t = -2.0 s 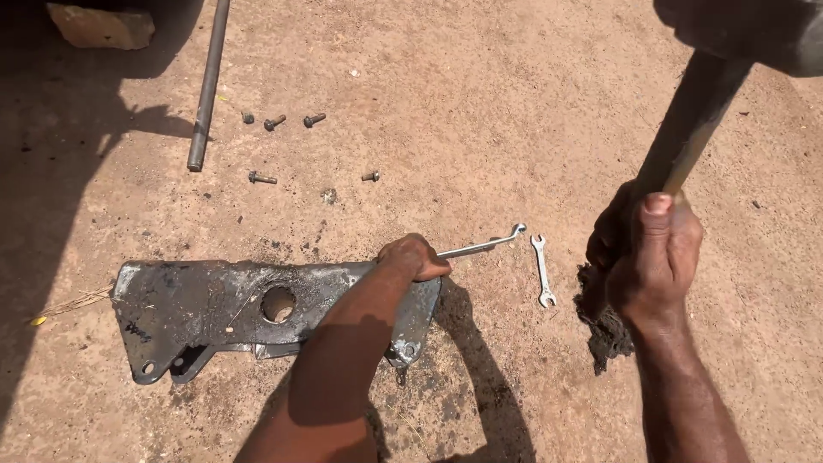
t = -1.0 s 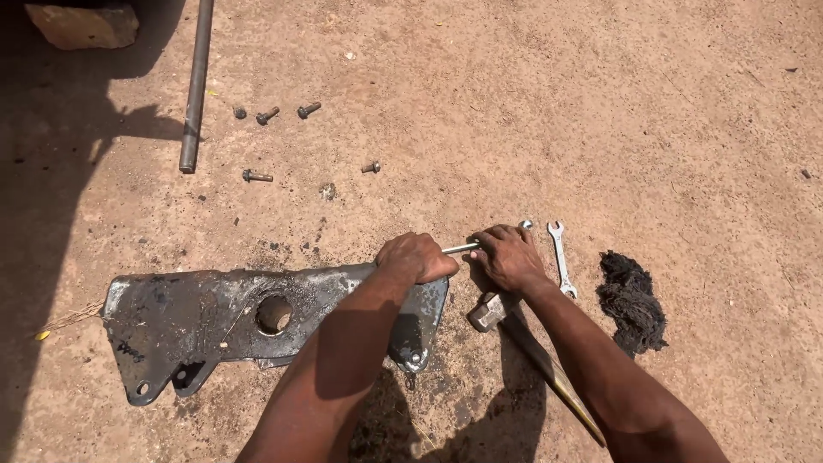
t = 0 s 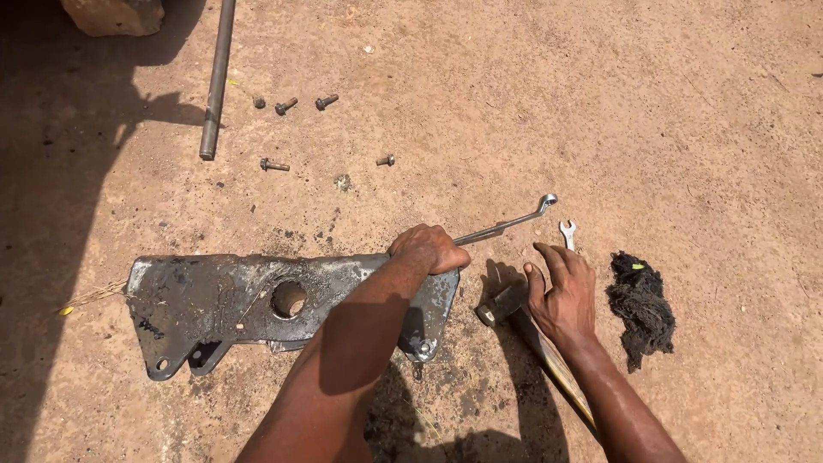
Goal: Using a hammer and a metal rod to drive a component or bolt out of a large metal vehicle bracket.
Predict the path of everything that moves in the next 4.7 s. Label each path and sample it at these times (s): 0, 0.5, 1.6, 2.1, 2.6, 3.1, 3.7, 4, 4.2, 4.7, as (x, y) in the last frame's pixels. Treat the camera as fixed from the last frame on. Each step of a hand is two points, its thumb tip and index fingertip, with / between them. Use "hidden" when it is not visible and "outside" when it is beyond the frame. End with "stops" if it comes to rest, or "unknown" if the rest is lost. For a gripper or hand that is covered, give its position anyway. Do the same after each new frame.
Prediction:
wooden-handled sledge hammer: (541, 350) (537, 334) (562, 244) (557, 338) (607, 227) (565, 343) (552, 348) stops
long offset ring spanner: (491, 230) (488, 229) (498, 233) (497, 239) (494, 243) (489, 244) (474, 242) (476, 242) (477, 231) (468, 239)
left hand: (458, 262)/(436, 265) (467, 263)/(439, 254) (466, 264)/(440, 261) (466, 261)/(443, 260) (467, 266)/(437, 263) (459, 265)/(435, 268) (446, 265)/(429, 267) (450, 268)/(432, 268) (445, 267)/(431, 270) (437, 271)/(420, 275)
right hand: (524, 274)/(536, 252) (552, 356)/(556, 357) (569, 278)/(566, 292) (565, 348)/(566, 359) (584, 262)/(571, 269) (569, 352)/(587, 367) (478, 243)/(482, 238) (480, 240)/(481, 234) (481, 229)/(482, 224) (469, 238)/(472, 238)

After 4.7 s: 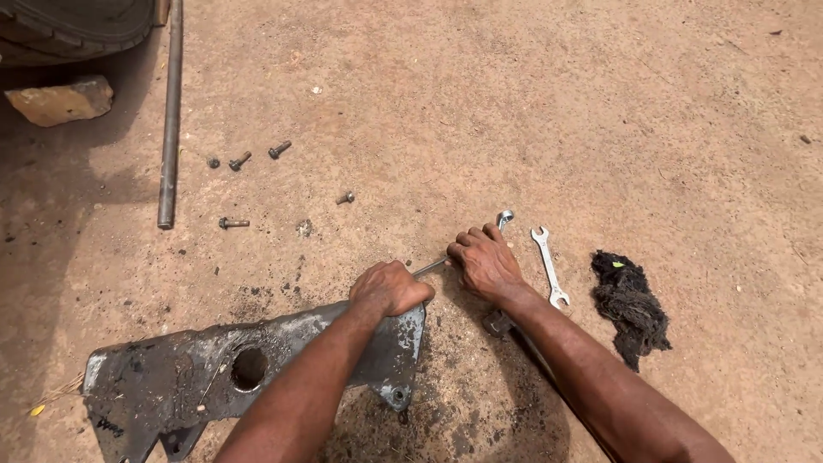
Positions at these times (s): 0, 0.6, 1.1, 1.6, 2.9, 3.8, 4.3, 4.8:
wooden-handled sledge hammer: (540, 365) (540, 365) (540, 365) (530, 351) (561, 251) (532, 405) stops
long offset ring spanner: (447, 260) (463, 272) (455, 259) (428, 260) (462, 266) (457, 278) (452, 266) (453, 265)
left hand: (418, 298)/(402, 303) (469, 266)/(457, 263) (424, 307)/(408, 307) (419, 303)/(388, 293) (431, 303)/(413, 295) (421, 308)/(403, 313) (418, 310)/(404, 313) (424, 306)/(403, 309)
right hand: (448, 258)/(452, 257) (447, 255)/(446, 254) (492, 292)/(503, 265) (533, 376)/(556, 369) (549, 307)/(535, 313) (464, 284)/(480, 257) (449, 265)/(465, 268) (464, 279)/(470, 256)

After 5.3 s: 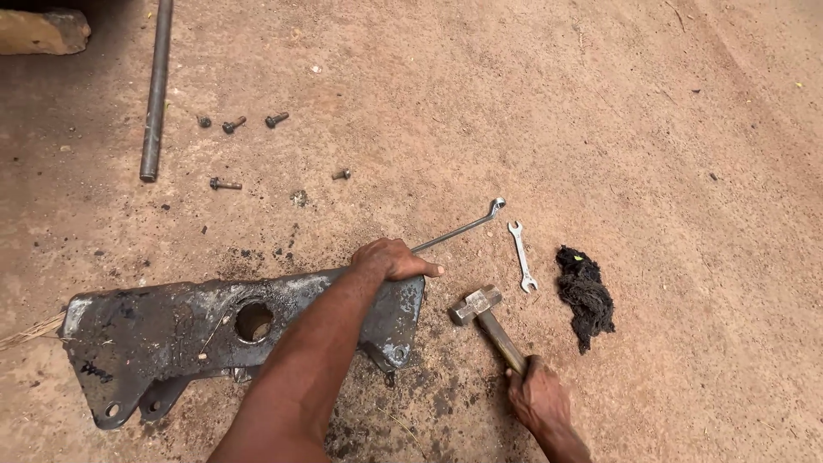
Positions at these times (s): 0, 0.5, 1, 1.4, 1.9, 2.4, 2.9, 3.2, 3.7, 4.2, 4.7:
wooden-handled sledge hammer: (507, 350) (541, 212) (511, 237) (498, 276) (517, 345) (496, 348) (496, 348) (496, 348) (496, 348) (493, 338) (531, 261)
long offset ring spanner: (449, 235) (452, 232) (443, 241) (450, 238) (450, 248) (432, 253) (428, 237) (432, 239) (437, 246) (449, 236) (452, 235)
left hand: (436, 273)/(403, 262) (431, 272)/(403, 255) (418, 273)/(399, 265) (420, 272)/(401, 269) (421, 272)/(402, 274) (414, 274)/(391, 279) (414, 273)/(391, 277) (409, 275)/(394, 277) (412, 276)/(397, 281) (429, 273)/(399, 268) (432, 272)/(404, 261)
right hand: (508, 366)/(523, 370) (555, 246)/(526, 242) (529, 245)/(515, 267) (515, 272)/(508, 285) (521, 352)/(536, 361) (432, 260)/(434, 250) (428, 240)/(432, 237) (428, 241)/(434, 245) (443, 261)/(445, 241) (493, 351)/(506, 355) (537, 283)/(520, 268)

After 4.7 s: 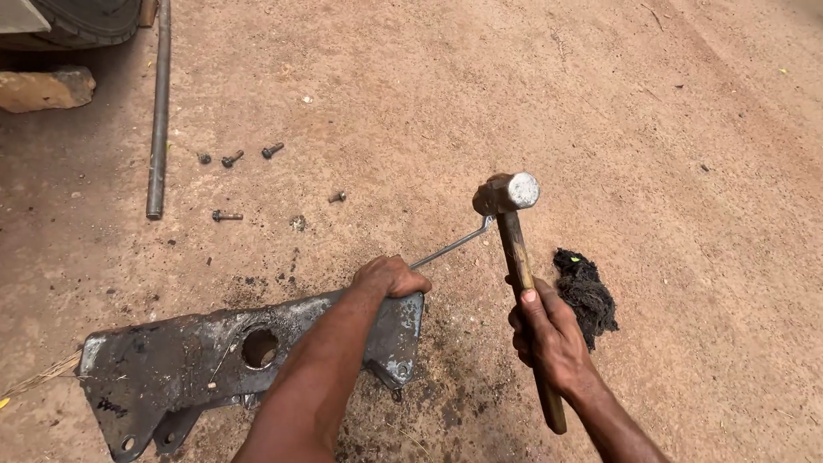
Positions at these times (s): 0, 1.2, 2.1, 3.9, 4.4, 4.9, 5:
wooden-handled sledge hammer: (519, 273) (528, 275) (463, 304) (463, 304) (463, 304) (483, 276) (487, 271)
left hand: (427, 288)/(400, 279) (425, 288)/(406, 291) (406, 280)/(389, 284) (412, 279)/(390, 286) (424, 279)/(399, 282) stops
right hand: (528, 294)/(512, 279) (521, 292)/(509, 309) (440, 257)/(449, 237) (464, 272)/(469, 251) unknown

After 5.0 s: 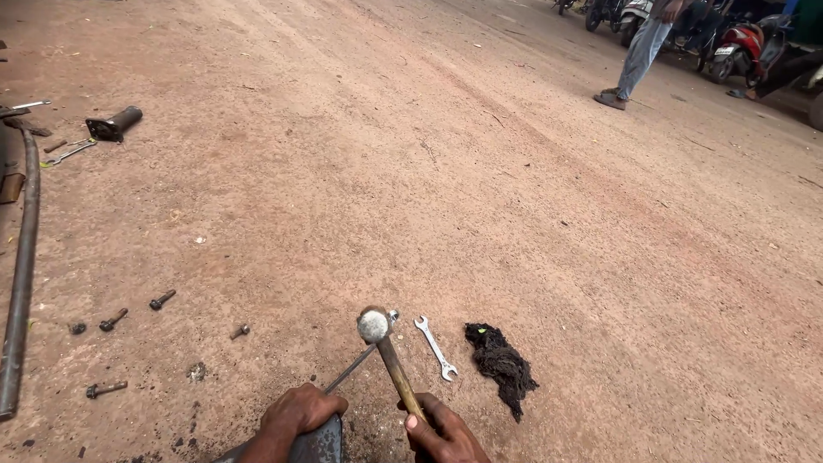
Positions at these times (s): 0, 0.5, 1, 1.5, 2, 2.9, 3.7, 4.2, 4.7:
wooden-handled sledge hammer: (399, 379) (414, 327) (403, 367) (423, 374) (443, 279) hidden (437, 435) stops
long offset ring spanner: (351, 367) (370, 348) (363, 360) (370, 358) (368, 364) (360, 374) (352, 361) (353, 356) (347, 377)
left hand: (342, 408)/(327, 425) (352, 393)/(332, 397) (352, 399)/(329, 401) (352, 399)/(332, 401) (352, 399)/(329, 409) (342, 408)/(323, 418) (339, 403)/(317, 412) (338, 397)/(313, 407) (328, 408)/(311, 419)
right hand: (413, 419)/(408, 420) (436, 358)/(424, 380) (414, 372)/(425, 398) (440, 382)/(438, 408) (452, 331)/(441, 365) (384, 382)/(391, 350) (353, 356)/(365, 353) (313, 304)/(327, 299) (339, 284)/(347, 287)

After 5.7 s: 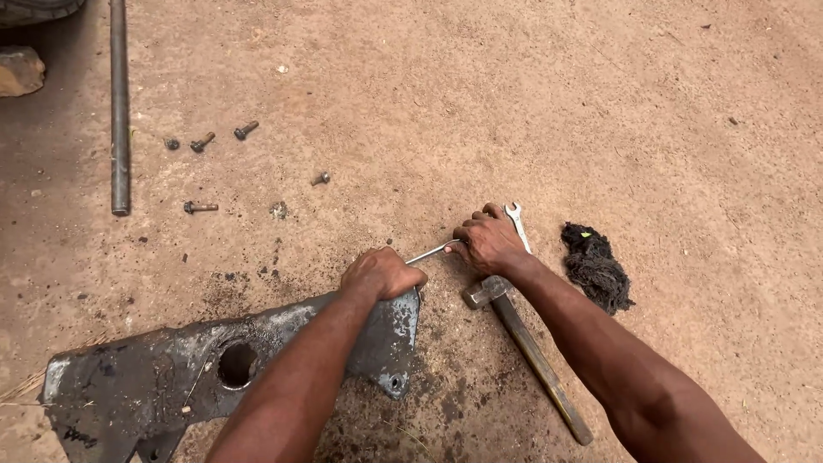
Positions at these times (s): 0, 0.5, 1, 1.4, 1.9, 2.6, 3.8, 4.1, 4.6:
wooden-handled sledge hammer: (526, 347) (526, 347) (526, 347) (524, 324) (533, 313) (489, 262) (513, 284) (578, 170) (523, 348)
long offset ring spanner: (440, 248) (435, 238) (437, 239) (448, 225) (448, 223) (448, 229) (452, 241) (456, 244) (469, 248)
left hand: (412, 285)/(396, 288) (420, 280)/(395, 281) (429, 278)/(397, 276) (439, 276)/(407, 265) (443, 277)/(406, 261) (433, 267)/(403, 257) (430, 269)/(405, 269) (430, 275)/(407, 279) (437, 274)/(412, 277)
right hand: (445, 247)/(459, 244) (437, 236)/(467, 235) (437, 242)/(453, 233) (519, 348)/(539, 339) (536, 329)/(534, 317) (498, 258)/(508, 247) (511, 279)/(517, 281) (575, 201)/(544, 205) (523, 349)/(535, 347)

